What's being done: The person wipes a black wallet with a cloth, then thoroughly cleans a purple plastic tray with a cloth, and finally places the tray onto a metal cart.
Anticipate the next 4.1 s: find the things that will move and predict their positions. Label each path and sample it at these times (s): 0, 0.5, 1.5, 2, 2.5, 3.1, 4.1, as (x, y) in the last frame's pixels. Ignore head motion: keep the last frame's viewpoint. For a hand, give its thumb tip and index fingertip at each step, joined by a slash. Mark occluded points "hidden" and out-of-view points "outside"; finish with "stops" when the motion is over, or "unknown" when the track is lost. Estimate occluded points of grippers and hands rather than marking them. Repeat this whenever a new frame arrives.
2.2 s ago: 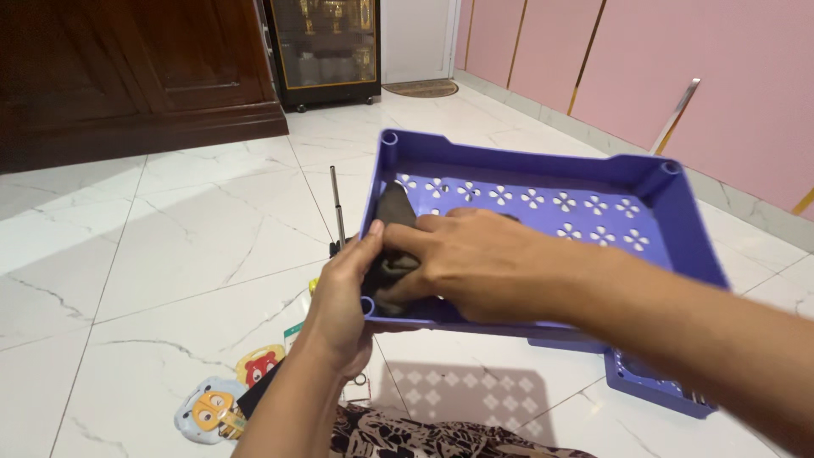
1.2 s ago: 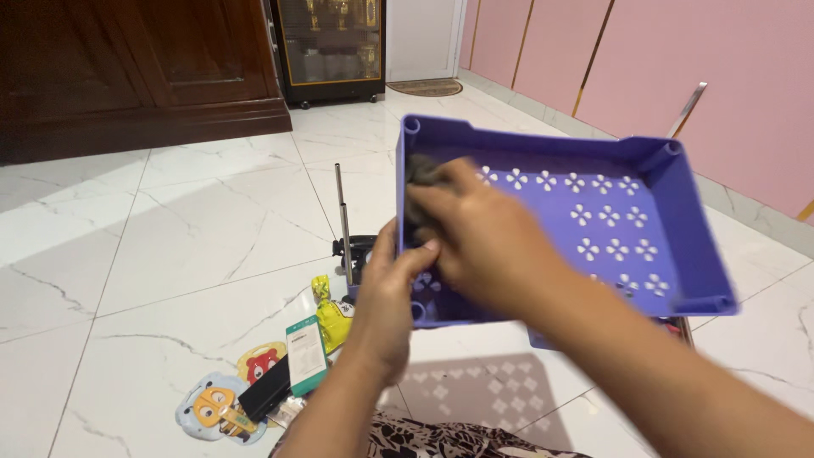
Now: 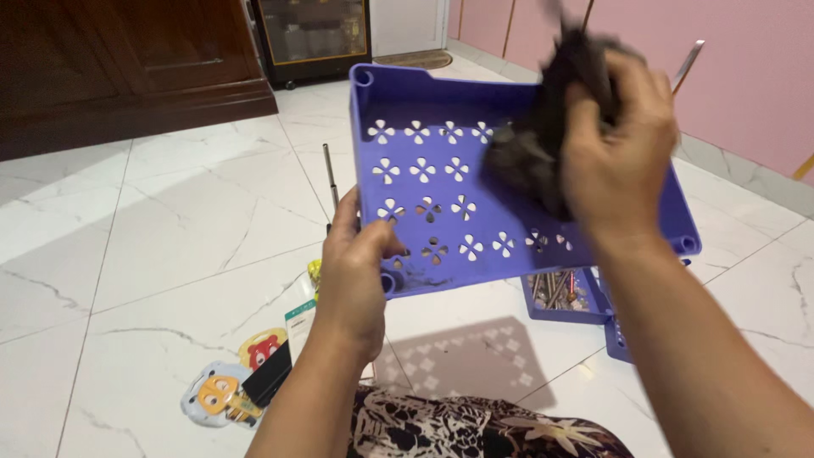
purple plastic tray with flower cutouts: (509, 184) (481, 169) (475, 180) (462, 183) (499, 198) (452, 152) (464, 231)
dark olive cloth: (553, 127) (582, 126) (465, 175) (533, 155) (417, 133) (395, 180) (545, 162)
left hand: (392, 233)/(382, 187) (378, 228)/(365, 167) (359, 203)/(367, 180) (350, 210)/(362, 186) (407, 209)/(398, 170) (346, 177)/(352, 154) (397, 223)/(374, 126)
right hand: (573, 100)/(579, 69) (612, 129)/(628, 80) (471, 189)/(480, 120) (546, 151)/(555, 114) (434, 142)/(415, 86) (454, 189)/(417, 141) (562, 157)/(587, 135)

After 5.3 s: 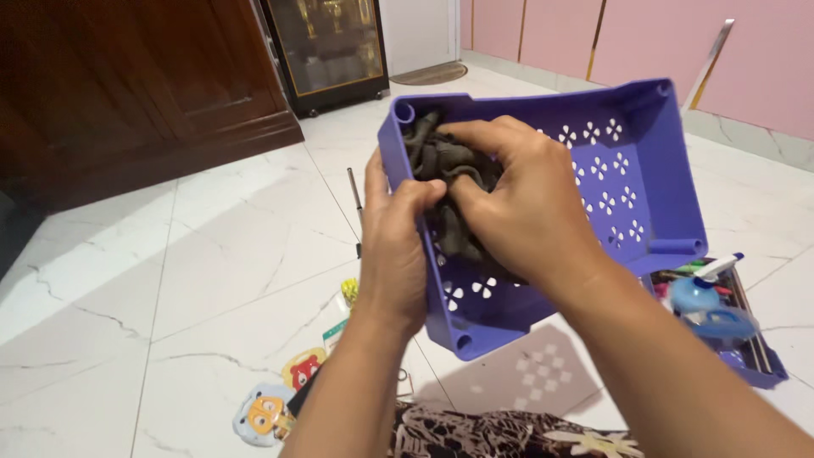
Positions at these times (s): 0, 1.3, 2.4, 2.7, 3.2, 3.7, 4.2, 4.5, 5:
purple plastic tray with flower cutouts: (541, 210) (500, 216) (519, 232) (522, 236) (504, 224) (526, 204) (530, 192) (536, 184) (525, 205)
dark olive cloth: (448, 178) (461, 216) (503, 105) (441, 138) (418, 147) (403, 156) (402, 133) (446, 79) (426, 132)
left hand: (427, 186)/(413, 134) (415, 209)/(457, 195) (462, 206)/(459, 172) (469, 214)/(449, 167) (378, 146)/(369, 117) (368, 164)/(369, 150) (378, 161)/(375, 146) (390, 162)/(380, 130) (380, 204)/(377, 163)
right hand: (456, 188)/(445, 147) (476, 219)/(461, 179) (521, 84)/(522, 56) (453, 140)/(435, 106) (435, 142)/(433, 111) (418, 167)/(408, 136) (415, 130)/(399, 88) (444, 56)/(444, 28) (437, 114)/(437, 88)

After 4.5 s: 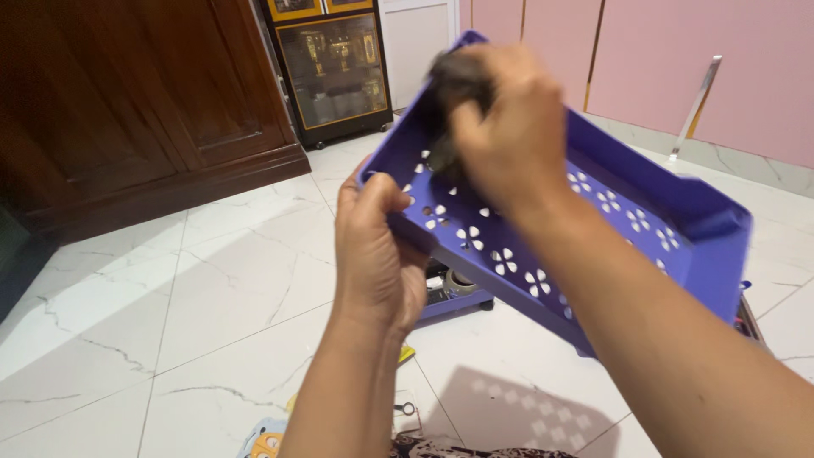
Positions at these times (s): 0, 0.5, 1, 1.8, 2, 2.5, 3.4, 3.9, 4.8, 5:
purple plastic tray with flower cutouts: (547, 210) (535, 230) (514, 271) (558, 220) (514, 219) (536, 240) (517, 239) (517, 221) (520, 248) (528, 247)
dark olive cloth: (455, 108) (435, 158) (430, 272) (487, 163) (430, 210) (525, 182) (563, 117) (425, 156) (418, 239) (462, 198)
left hand: (401, 189)/(391, 158) (391, 229)/(388, 189) (363, 230)/(361, 188) (447, 271)/(418, 190) (438, 227)/(416, 176) (464, 259)/(440, 210) (425, 237)/(416, 196) (416, 238)/(407, 211) (419, 265)/(418, 216) (418, 257)/(418, 217)
right hand: (453, 87)/(453, 61) (446, 141)/(446, 116) (451, 266)/(425, 249) (494, 150)/(493, 113) (440, 219)/(423, 178) (543, 153)/(564, 141) (582, 108)/(591, 76) (459, 175)/(448, 140) (433, 240)/(410, 214) (475, 206)/(458, 174)

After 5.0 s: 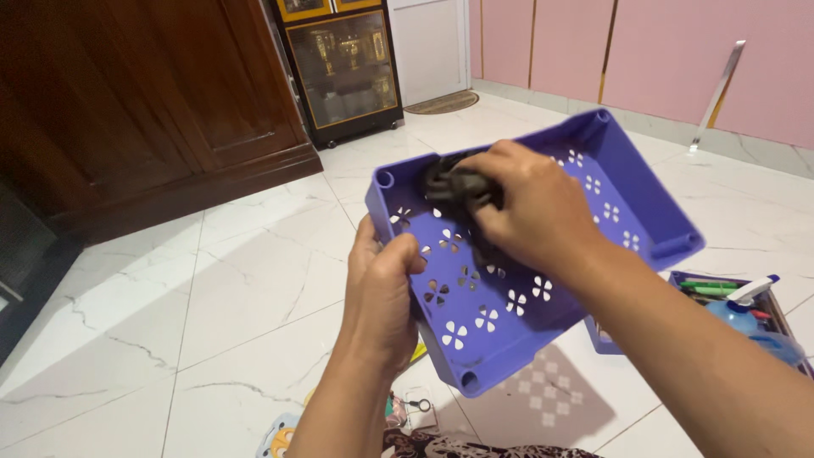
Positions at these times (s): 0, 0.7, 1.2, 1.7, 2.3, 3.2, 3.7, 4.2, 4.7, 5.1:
purple plastic tray with flower cutouts: (528, 242) (507, 226) (476, 240) (484, 247) (484, 217) (506, 232) (509, 241) (477, 257) (462, 258) (435, 270)
dark olive cloth: (460, 193) (458, 194) (562, 176) (428, 267) (546, 240) (507, 257) (446, 272) (610, 198) (626, 180) (486, 231)
left hand: (418, 254)/(416, 214) (413, 249)/(404, 215) (390, 268)/(390, 225) (393, 254)/(384, 233) (390, 249)/(412, 233) (389, 213)/(421, 283) (388, 224)/(428, 274) (338, 234)/(349, 309) (293, 229)/(340, 244) (409, 196)/(439, 246)
right hand: (473, 201)/(456, 169) (467, 207)/(446, 173) (567, 184)/(556, 154) (442, 285)/(415, 254) (537, 217)/(530, 180) (477, 220)/(505, 204) (445, 256)/(446, 228) (591, 155)/(595, 156) (596, 116)/(575, 130) (459, 175)/(480, 181)

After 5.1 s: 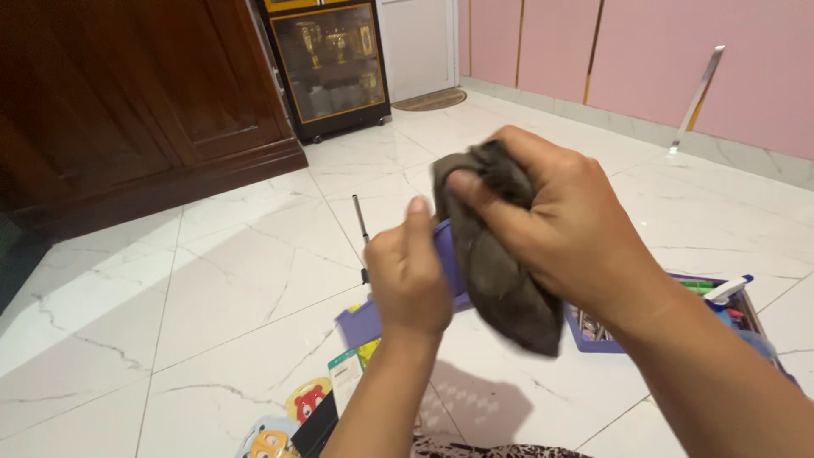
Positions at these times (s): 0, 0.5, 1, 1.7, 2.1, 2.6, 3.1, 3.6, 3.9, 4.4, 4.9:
purple plastic tray with flower cutouts: (439, 280) (453, 305) (474, 292) (488, 251) (501, 254) (498, 281) (491, 292) (469, 294) (474, 302) (442, 289) (478, 297)
dark olive cloth: (493, 242) (491, 202) (593, 236) (623, 258) (479, 268) (562, 235) (587, 230) (653, 245) (621, 265) (529, 278) (583, 249)
left hand: (414, 203)/(443, 255) (441, 230)/(460, 297) (408, 243)/(419, 313) (393, 187)/(438, 218) (440, 209)/(445, 271) (417, 239)/(429, 313) (386, 251)/(394, 329) (283, 254)/(309, 299) (357, 209)/(391, 238) (444, 195)/(461, 252) (425, 239)/(432, 318)
right hand: (467, 183)/(488, 190) (480, 205)/(485, 191) (553, 167)/(565, 182) (565, 166)/(566, 199) (437, 194)/(471, 197) (502, 163)/(516, 181) (535, 158)/(555, 168) (600, 160)/(591, 201) (540, 185)/(556, 215) (459, 180)/(501, 210) (529, 157)/(551, 172)

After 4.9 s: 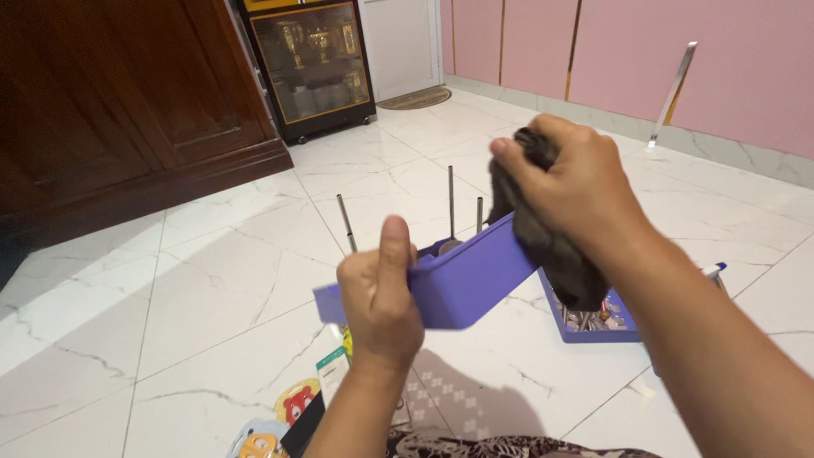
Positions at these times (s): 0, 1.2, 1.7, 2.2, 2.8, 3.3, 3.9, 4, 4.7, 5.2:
purple plastic tray with flower cutouts: (445, 280) (459, 251) (475, 283) (485, 275) (500, 315) (521, 282) (494, 285) (464, 282) (491, 288) (520, 300)
dark olive cloth: (544, 229) (451, 221) (469, 221) (532, 229) (465, 255) (490, 243) (438, 317) (485, 296) (449, 284) (420, 332)
left hand: (391, 225)/(403, 303) (357, 227)/(402, 218) (362, 249)/(408, 231) (349, 258)/(403, 241) (355, 292)/(399, 264) (371, 282)/(427, 261) (335, 311)/(377, 275) (325, 310)/(365, 262) (343, 313)/(393, 275) (361, 316)/(417, 275)
right hand: (490, 142)/(513, 156) (420, 258)/(453, 196) (441, 183)/(465, 142) (521, 180)/(527, 160) (452, 307)/(444, 248) (482, 241)/(474, 215) (431, 345)/(416, 321) (488, 313)/(475, 290) (461, 295)/(444, 283) (375, 346)/(373, 333)

